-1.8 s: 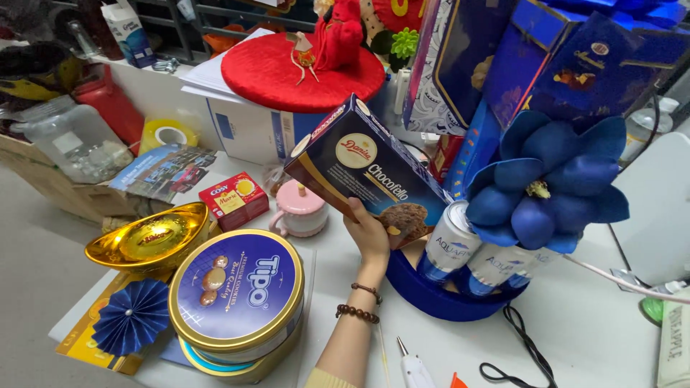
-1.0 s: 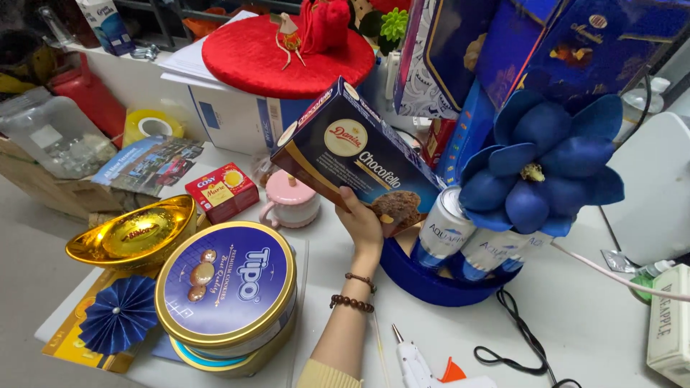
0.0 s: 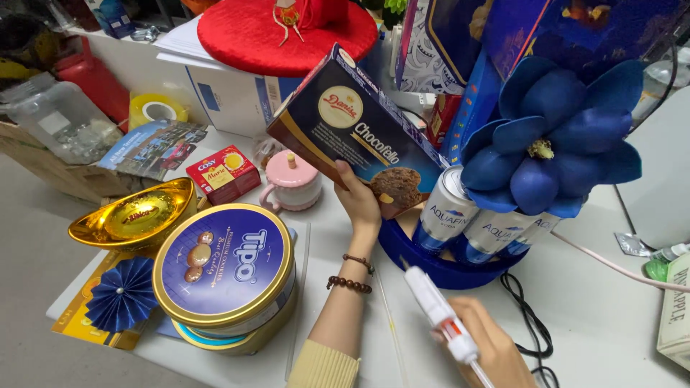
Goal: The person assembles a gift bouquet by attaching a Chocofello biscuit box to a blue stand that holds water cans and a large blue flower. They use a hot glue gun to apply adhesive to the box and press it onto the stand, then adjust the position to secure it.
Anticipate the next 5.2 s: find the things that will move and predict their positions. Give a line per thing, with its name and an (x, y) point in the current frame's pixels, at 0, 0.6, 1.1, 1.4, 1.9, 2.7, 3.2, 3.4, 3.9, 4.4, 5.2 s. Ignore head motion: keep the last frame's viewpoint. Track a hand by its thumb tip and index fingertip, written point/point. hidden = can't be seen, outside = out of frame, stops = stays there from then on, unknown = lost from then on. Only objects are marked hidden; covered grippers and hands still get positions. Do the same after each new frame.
dark blue Chocofello biscuit box: (354, 131) (355, 132) (355, 129) (356, 128) (355, 132) (367, 152) (364, 148) (365, 151) stops
white hot glue gun: (443, 318) (414, 266) (408, 263) (409, 262) (406, 269) (497, 202) (412, 73) (385, 47) (373, 63) (383, 90) (421, 113)
left hand: (338, 163)/(350, 166) (334, 160)/(346, 148) (335, 160)/(339, 147) (335, 160)/(336, 144) (336, 166)/(336, 148) (349, 181)/(365, 186) (350, 183)/(356, 160) (351, 184)/(350, 161) (350, 185)/(340, 164) stops
right hand: (437, 331)/(441, 310) (419, 291)/(423, 276) (423, 285)/(424, 273) (426, 283)/(428, 275) (425, 288)/(422, 274) (514, 247)/(509, 240) (457, 117)/(504, 161) (431, 88)/(489, 132) (422, 101)/(464, 130) (435, 123)/(463, 146) (531, 143)/(460, 139)

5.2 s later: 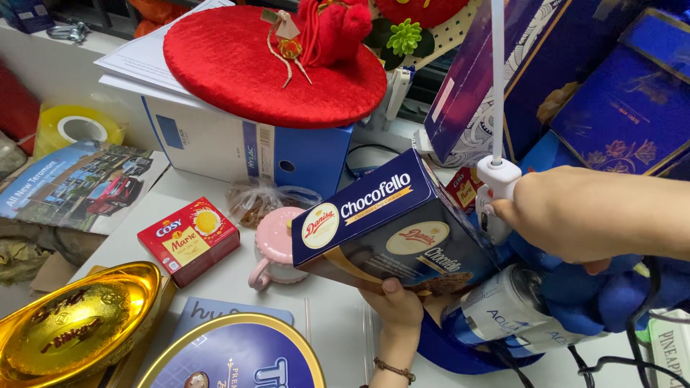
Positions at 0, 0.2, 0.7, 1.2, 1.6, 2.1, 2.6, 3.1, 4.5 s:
white hot glue gun: (496, 198) (499, 201) (502, 208) (501, 200) (503, 198) (529, 201) (590, 211) (658, 206) outside
left hand: (389, 282)/(360, 238) (387, 282)/(364, 237) (387, 284)/(359, 241) (389, 282)/(360, 237) (388, 283)/(359, 239) (385, 284)/(354, 241) (386, 288)/(362, 239) (384, 284)/(365, 238) (377, 272)/(366, 236)
right hand: (607, 235)/(501, 210) (488, 205)/(547, 251) (572, 235)/(509, 218) (506, 218)/(533, 244) (570, 231)/(523, 221) (516, 212)/(598, 267) (587, 233)/(642, 306) (666, 243)/(669, 279) outside

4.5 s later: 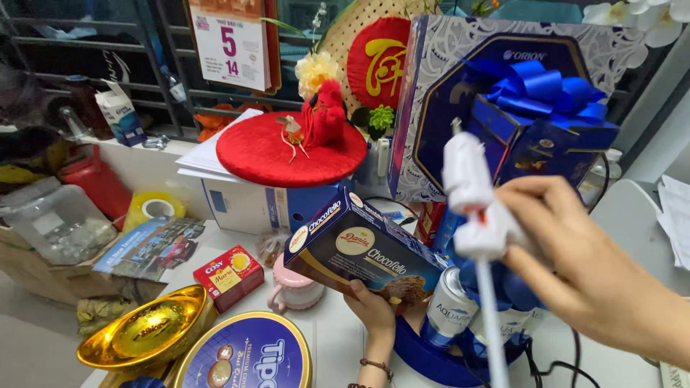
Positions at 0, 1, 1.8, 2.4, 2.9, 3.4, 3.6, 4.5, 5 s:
white hot glue gun: (475, 198) outside outside outside outside (441, 386) (436, 383) (419, 368) (416, 373)
left hand: (351, 281)/(350, 261) (349, 279)/(354, 266) (351, 279)/(354, 261) (352, 280)/(357, 265) (353, 280)/(358, 265) (354, 280)/(358, 267) (353, 281)/(358, 267) (354, 279)/(361, 272) (356, 277)/(364, 292)
right hand: (513, 252)/(490, 200) outside outside/(441, 379) outside outside outside/(419, 381) outside/(418, 377) (412, 376)/(404, 364) (407, 379)/(397, 368)

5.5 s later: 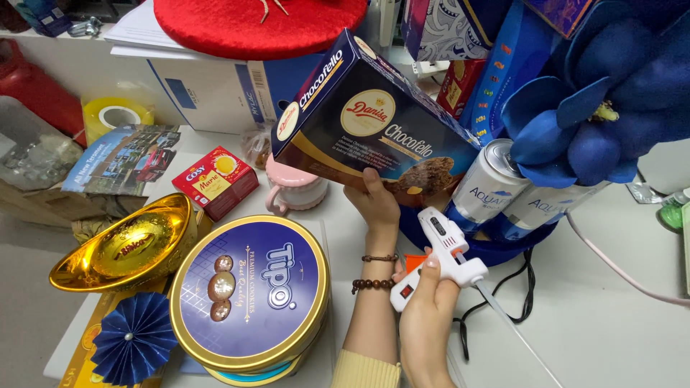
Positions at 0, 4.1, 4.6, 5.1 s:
white hot glue gun: (444, 254) (489, 337) stops
left hand: (367, 168)/(373, 161) (329, 164)/(351, 131) (330, 170)/(353, 152) (348, 183)/(367, 147)

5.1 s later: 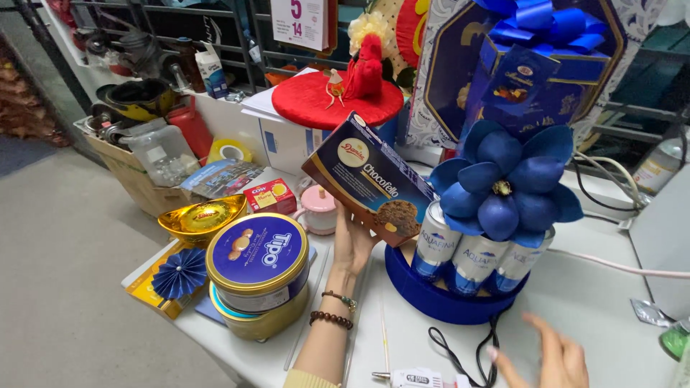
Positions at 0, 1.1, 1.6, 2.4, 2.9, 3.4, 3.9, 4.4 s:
left hand: (336, 202)/(362, 189) (343, 198)/(365, 183) (342, 195)/(364, 182) (346, 194)/(367, 182) (348, 194)/(365, 182) (349, 197)/(366, 183) (345, 200)/(360, 183) (339, 203)/(360, 187)
right hand: (490, 353)/(526, 314) (470, 304)/(488, 295) unknown

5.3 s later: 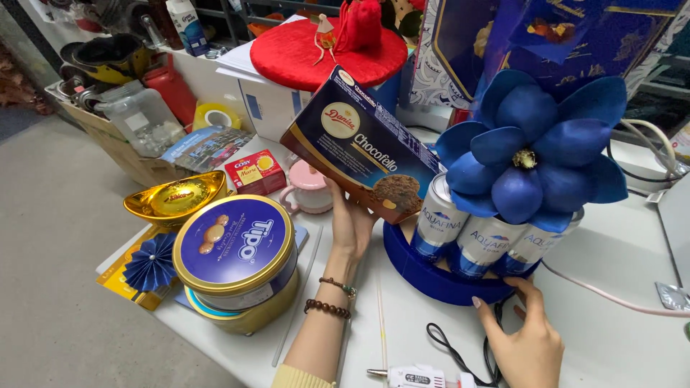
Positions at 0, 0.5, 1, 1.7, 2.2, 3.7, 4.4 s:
left hand: (326, 182)/(359, 162) (326, 185)/(357, 164) (331, 186)/(352, 161) (331, 186)/(350, 163) (328, 184)/(350, 164) (317, 184)/(332, 157) (330, 183)/(336, 163)
right hand: (477, 304)/(510, 283) (471, 305)/(510, 285) (470, 305)/(513, 288) (471, 303)/(514, 285) (486, 303)/(515, 283) (494, 301)/(515, 282) (484, 298)/(512, 281)

